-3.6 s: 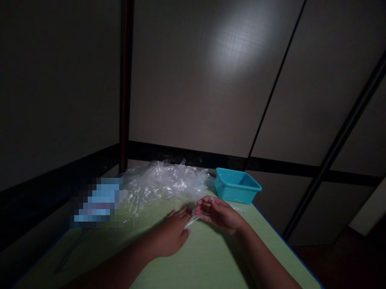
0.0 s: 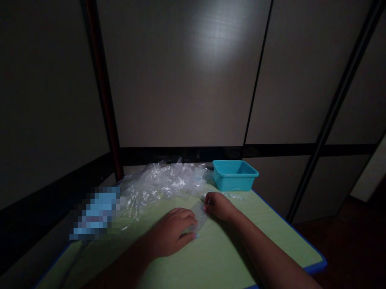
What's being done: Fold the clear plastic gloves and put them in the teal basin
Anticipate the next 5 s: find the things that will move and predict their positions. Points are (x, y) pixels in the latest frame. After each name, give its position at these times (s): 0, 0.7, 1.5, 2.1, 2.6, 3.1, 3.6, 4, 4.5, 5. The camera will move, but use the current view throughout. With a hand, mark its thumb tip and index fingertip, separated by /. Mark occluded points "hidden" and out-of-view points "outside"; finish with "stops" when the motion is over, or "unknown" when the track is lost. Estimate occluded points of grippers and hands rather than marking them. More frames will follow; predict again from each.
clear plastic glove: (198, 217) (198, 217) (198, 215) (199, 214) (198, 213) (198, 214) (197, 213) (195, 216) (194, 217) (190, 219)
left hand: (197, 238)/(202, 228) (195, 237)/(202, 228) (193, 239)/(201, 227) (195, 243)/(202, 224) (195, 241)/(202, 223) (194, 241)/(201, 226) (195, 242)/(201, 224) (195, 241)/(201, 226) (195, 241)/(201, 225) (182, 207)/(180, 214)
right hand: (206, 209)/(206, 206) (203, 207)/(207, 208) (205, 205)/(209, 205) (206, 205)/(210, 205) (203, 203)/(209, 203) (199, 216)/(198, 206) (199, 218)/(193, 217) (197, 219)/(189, 203) (197, 221)/(187, 206) (205, 226)/(188, 205)

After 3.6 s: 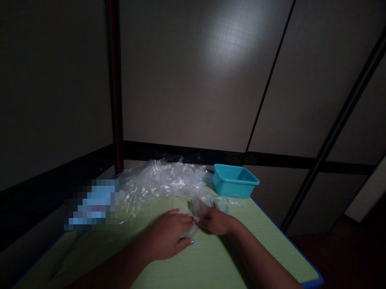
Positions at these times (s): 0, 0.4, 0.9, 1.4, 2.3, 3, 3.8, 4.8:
clear plastic glove: (195, 215) (193, 217) (192, 219) (188, 220) (187, 221) stops
left hand: (191, 245)/(199, 227) (192, 243)/(198, 228) (191, 243)/(198, 227) (181, 207)/(178, 214) (180, 212)/(183, 206) (175, 213)/(180, 205) (181, 215)/(178, 215) (184, 235)/(181, 216)
right hand: (197, 220)/(190, 218) (195, 221)/(188, 204) (195, 224)/(186, 207) (202, 229)/(187, 206) (199, 233)/(185, 206) (197, 231)/(181, 208) (195, 232)/(179, 212) (192, 225)/(184, 211)

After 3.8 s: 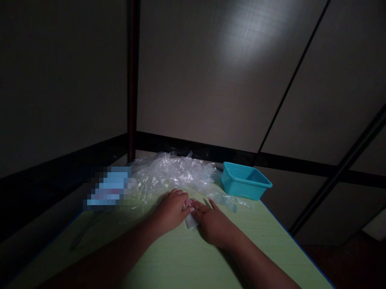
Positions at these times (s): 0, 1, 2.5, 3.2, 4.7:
left hand: (189, 208)/(187, 208) (191, 228)/(189, 209) (191, 230)/(190, 209) (190, 232)/(191, 208) (190, 226)/(189, 211)
right hand: (203, 226)/(187, 205) (200, 220)/(192, 204) (203, 218)/(200, 213) (206, 224)/(202, 208) (208, 225)/(202, 207)

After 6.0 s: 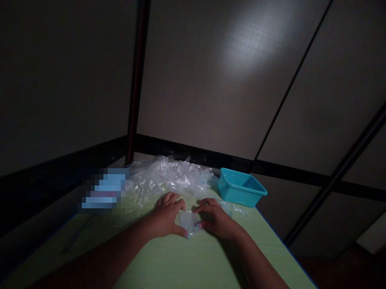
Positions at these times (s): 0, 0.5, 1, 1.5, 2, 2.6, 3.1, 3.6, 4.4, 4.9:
clear plastic glove: (190, 222) (190, 224) (190, 224) (191, 224) (191, 224) (193, 227) (191, 226) (194, 210) (190, 199) (191, 202)
left hand: (185, 240)/(185, 212) (186, 236)/(189, 213) (187, 233)/(192, 215) (186, 239)/(191, 212) (186, 239)/(193, 210) (192, 237)/(193, 210) (196, 215)/(192, 217) (195, 202)/(197, 207) unknown
right hand: (199, 227)/(195, 213) (199, 230)/(194, 211) (213, 201)/(209, 195) (210, 202)/(206, 202) (200, 213)/(201, 224) (200, 234)/(202, 235) (199, 229)/(201, 229) (201, 202)/(202, 206) (198, 201)/(193, 208) (198, 201)/(194, 208)

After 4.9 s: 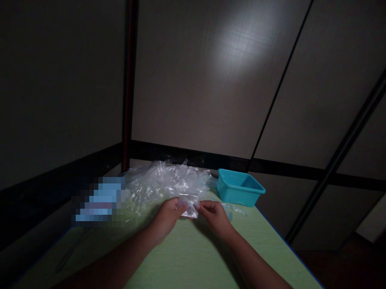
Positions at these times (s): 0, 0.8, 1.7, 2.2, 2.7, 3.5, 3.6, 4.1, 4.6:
clear plastic glove: (189, 206) (195, 213) (231, 188) (243, 194) (235, 251) (201, 191) (198, 188) (199, 181) (200, 183)
teal plastic basin: (240, 188) (240, 188) (242, 184) (248, 176) (209, 223) (207, 209) (208, 207) stops
left hand: (193, 204)/(193, 205) (190, 207)/(187, 215) (189, 201)/(190, 210) (187, 198)/(189, 207) (181, 196)/(191, 203) (183, 201)/(183, 185) (182, 201)/(182, 185) (181, 200)/(180, 186) (183, 202)/(182, 188)
right hand: (197, 205)/(193, 212) (199, 207)/(199, 212) (236, 185)/(239, 190) (250, 188)/(249, 193) (248, 265)/(238, 263) (204, 200)/(204, 201) (202, 199)/(201, 197) (201, 198)/(198, 195) (197, 202)/(196, 200)

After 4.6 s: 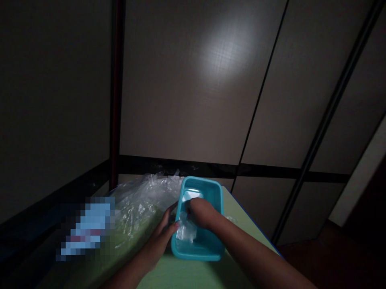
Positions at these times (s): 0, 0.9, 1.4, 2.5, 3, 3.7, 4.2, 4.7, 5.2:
teal plastic basin: (199, 219) (198, 218) (198, 218) (234, 192) (231, 192) (227, 193) stops
clear plastic glove: hidden hidden hidden hidden hidden (161, 218) (167, 223) (172, 221) (172, 225)
left hand: (177, 219)/(175, 204) (175, 217)/(174, 202) (174, 215)/(175, 203) (158, 199)/(164, 200) (157, 216)/(151, 200) (162, 205)/(163, 197) (163, 207)/(164, 201) (167, 238)/(165, 201) (168, 212)/(169, 203)
right hand: (190, 216)/(189, 214) (186, 233)/(181, 232) (210, 187)/(210, 178) (244, 186)/(246, 187) unknown

